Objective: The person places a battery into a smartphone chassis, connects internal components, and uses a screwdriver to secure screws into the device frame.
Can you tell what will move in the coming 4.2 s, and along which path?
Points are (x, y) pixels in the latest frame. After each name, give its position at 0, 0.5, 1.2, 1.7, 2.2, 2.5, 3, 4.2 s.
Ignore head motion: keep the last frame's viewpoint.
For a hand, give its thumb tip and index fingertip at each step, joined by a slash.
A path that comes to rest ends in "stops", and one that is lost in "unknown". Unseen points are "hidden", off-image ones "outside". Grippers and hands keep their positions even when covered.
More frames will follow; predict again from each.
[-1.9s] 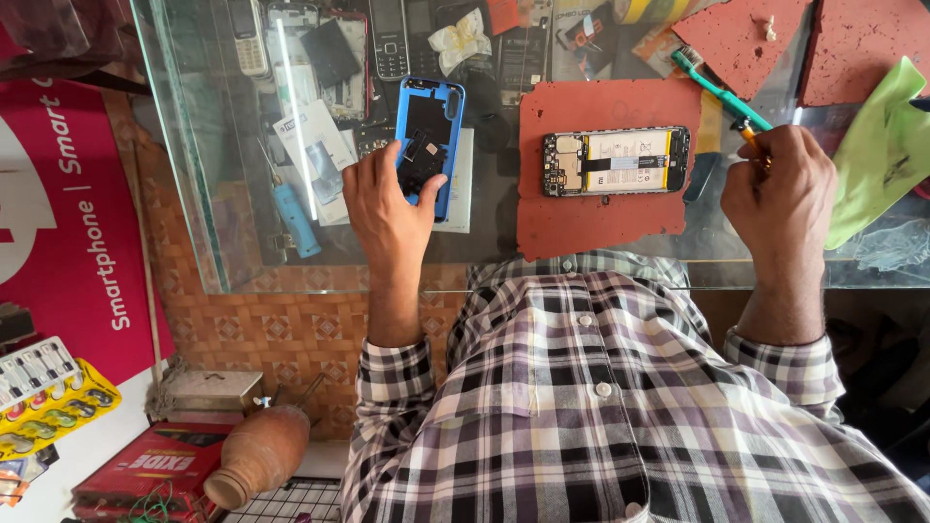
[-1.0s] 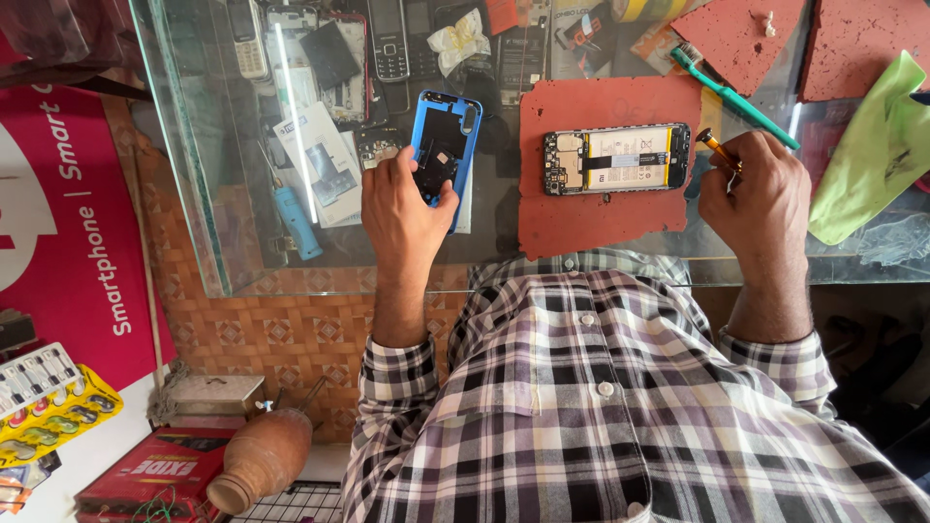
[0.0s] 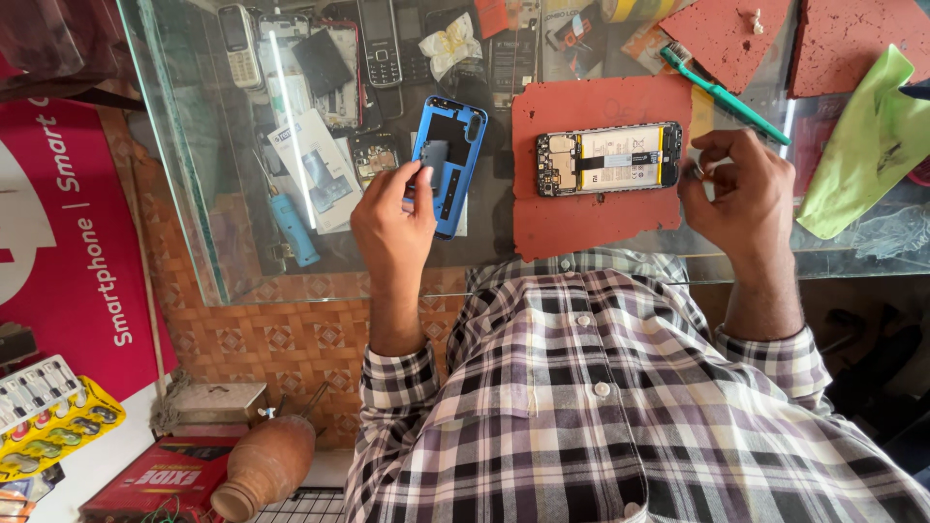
orange precision screwdriver: (695, 170) (584, 196) (581, 181) (585, 175) (584, 176) (581, 173) (605, 101) (693, 66)
black plastic motherboard cover: (430, 164) (562, 174) (559, 165) (563, 163) (569, 160) (570, 157) (572, 159) (563, 155)
left hand: (428, 171)/(419, 164) (544, 192)/(540, 166) (539, 166)/(533, 160) (542, 164)/(536, 160) (547, 186)/(550, 149) (553, 196)/(547, 159) (556, 193)/(547, 173) (464, 175)/(462, 164)
right hand: (689, 167)/(705, 153) (561, 216)/(561, 157) (573, 205)/(566, 161) (572, 201)/(565, 158) (575, 199)/(567, 159) (579, 196)/(566, 158) (586, 136)/(597, 114) (687, 96)/(675, 76)

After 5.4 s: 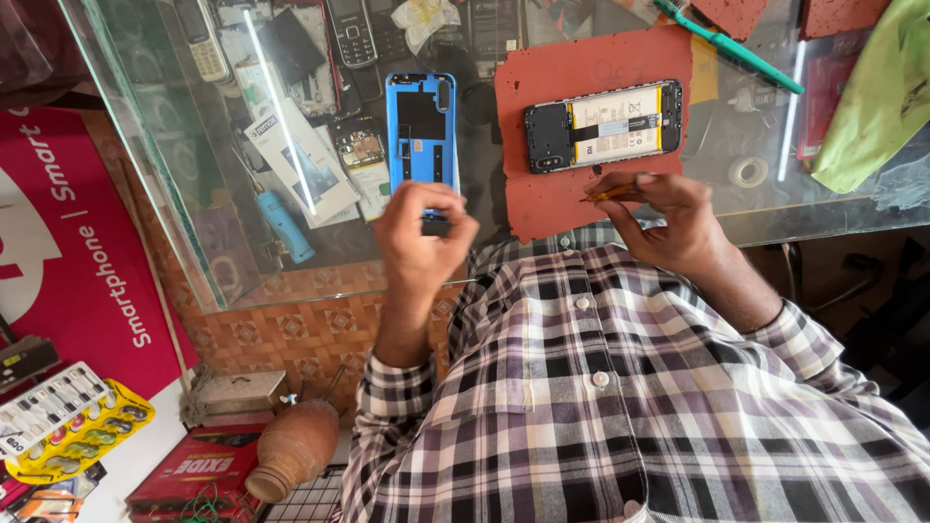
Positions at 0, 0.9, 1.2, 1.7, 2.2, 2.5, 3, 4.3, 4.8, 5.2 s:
orange precision screwdriver: (616, 192) (612, 209) (595, 164) (591, 159) (583, 162) (583, 161) (594, 159) (595, 161) (594, 161) (620, 165)
left hand: (459, 201)/(448, 201) (568, 203)/(540, 196) (568, 180)/(555, 150) (557, 176)/(555, 149) (565, 167)/(555, 113) (563, 162)/(555, 117) (564, 158)/(558, 121) (439, 167)/(431, 167) (444, 168)/(435, 170) (531, 178)/(512, 175)
right hand: (606, 203)/(639, 175) (599, 210)/(639, 199) (598, 172)/(619, 161) (596, 167)/(613, 148) (579, 171)/(602, 151) (581, 169)/(603, 153) (573, 170)/(604, 149) (579, 168)/(612, 166) (590, 168)/(610, 160) (605, 175)/(659, 159)

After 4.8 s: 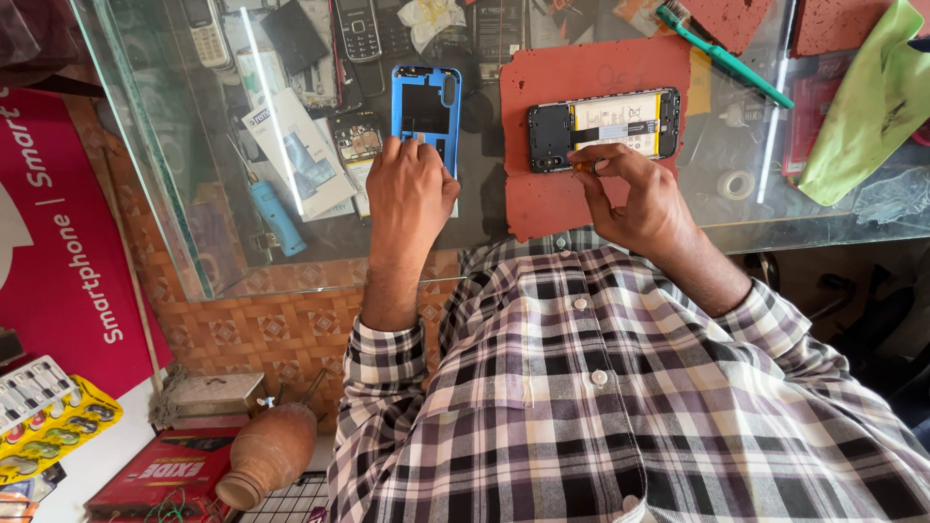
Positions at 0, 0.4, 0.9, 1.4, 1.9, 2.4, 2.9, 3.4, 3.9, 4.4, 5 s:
orange precision screwdriver: (589, 166) (614, 170) (609, 187) (590, 154) (591, 133) (590, 125) stops
left hand: (441, 169)/(432, 170) (527, 181)/(508, 177) (558, 192)/(529, 180) (559, 163)/(542, 131) (544, 152)/(543, 119) (533, 152)/(538, 133) (538, 144)/(530, 125) (530, 122)/(537, 103) (458, 119)/(456, 107) (402, 188)/(397, 188) (410, 187)/(400, 189)
right hand: (584, 173)/(604, 165) (599, 180)/(652, 164) (594, 194)/(653, 187) (593, 160)/(606, 150) (580, 145)/(613, 122) (576, 140)/(611, 113) (573, 136)/(608, 108) (570, 137)/(604, 113) stops

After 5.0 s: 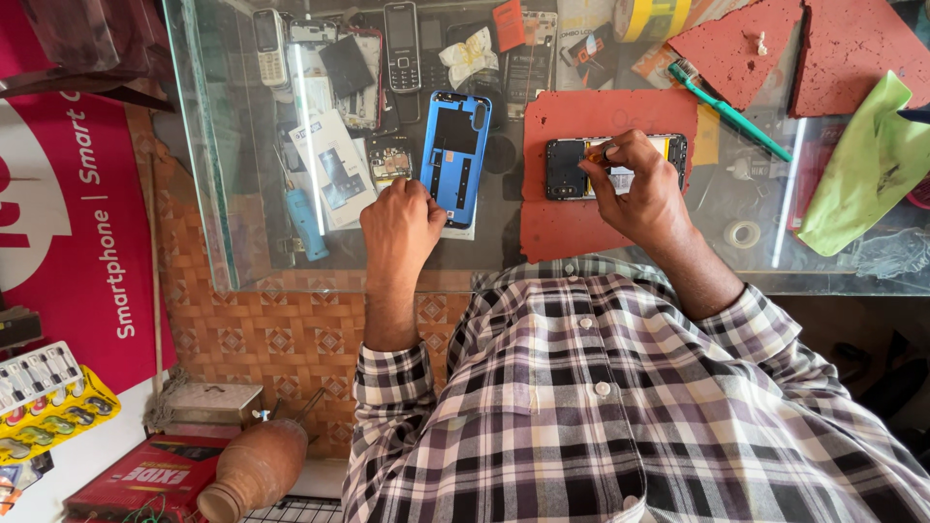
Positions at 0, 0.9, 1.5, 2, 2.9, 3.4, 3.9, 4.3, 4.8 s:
orange precision screwdriver: (599, 154) (601, 153) (601, 154) (631, 154) (595, 191) (574, 143) (568, 139) stops
left hand: (431, 201)/(422, 202) (534, 211)/(533, 202) (542, 212)/(535, 209) (543, 201)/(533, 188) (561, 197)/(528, 174) (546, 174)/(532, 139) (544, 162)/(521, 121) (547, 161)/(524, 121) (551, 170)/(521, 117)
right hand: (587, 165)/(617, 149) (594, 161)/(621, 147) (595, 161)/(620, 145) (615, 167)/(670, 150) (583, 197)/(620, 188) (581, 151)/(597, 138) (565, 148)/(595, 123) (551, 156)/(591, 119) (558, 153)/(584, 124)

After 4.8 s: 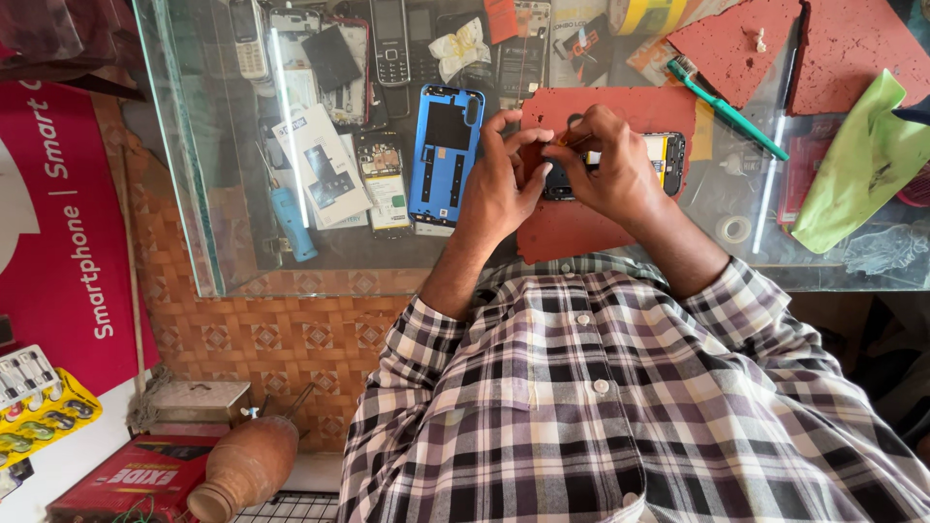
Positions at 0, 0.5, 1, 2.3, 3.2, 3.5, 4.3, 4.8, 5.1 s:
orange precision screwdriver: (565, 135) (602, 129) (648, 124) (675, 153) (623, 199) (616, 203) (576, 162) (568, 126) (564, 127)
left hand: (544, 170)/(514, 117) (548, 168)/(546, 134) (553, 162)/(556, 146) (449, 198)/(446, 192) (554, 206)/(532, 186) (561, 209)/(538, 185) (550, 172)/(533, 146) (532, 158)/(530, 119) (533, 161)/(531, 120)
right hand: (552, 154)/(578, 125) (584, 140)/(636, 115) (620, 132)/(688, 115) (653, 164)/(723, 144) (611, 206)/(673, 190) (602, 211)/(660, 201) (582, 170)/(593, 168) (575, 137)/(585, 122) (571, 137)/(583, 122)

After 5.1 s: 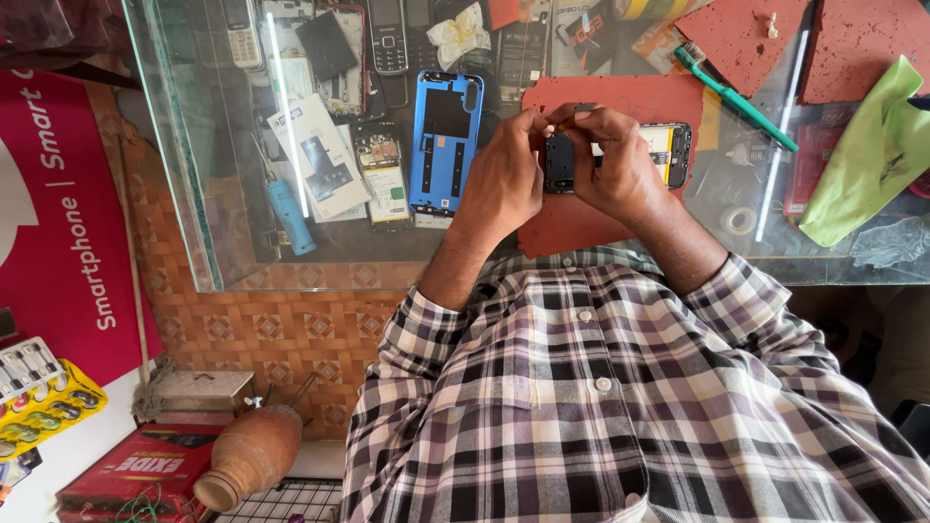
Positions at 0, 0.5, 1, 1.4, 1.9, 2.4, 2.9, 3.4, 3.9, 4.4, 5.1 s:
orange precision screwdriver: (568, 121) (570, 115) (569, 118) (562, 120) (555, 127) (564, 125) (568, 131) (650, 135) (641, 171) (619, 194) (619, 180)
left hand: (536, 155)/(534, 113) (483, 157)/(462, 134) (413, 193)/(407, 190) (428, 201)/(422, 202) (413, 186)/(406, 186) (426, 196)/(419, 196) (434, 198)/(421, 195) (438, 181)/(425, 166) (543, 184)/(534, 159) (568, 200)/(563, 175) (584, 184)/(569, 163)
right hand: (576, 130)/(589, 116) (553, 132)/(578, 108) (549, 132)/(582, 107) (553, 133)/(581, 106) (546, 139)/(565, 119) (550, 135)/(568, 124) (564, 141)/(584, 123) (636, 145)/(689, 136) (626, 179)/(683, 175) (607, 202)/(663, 203) (599, 188)/(646, 183)

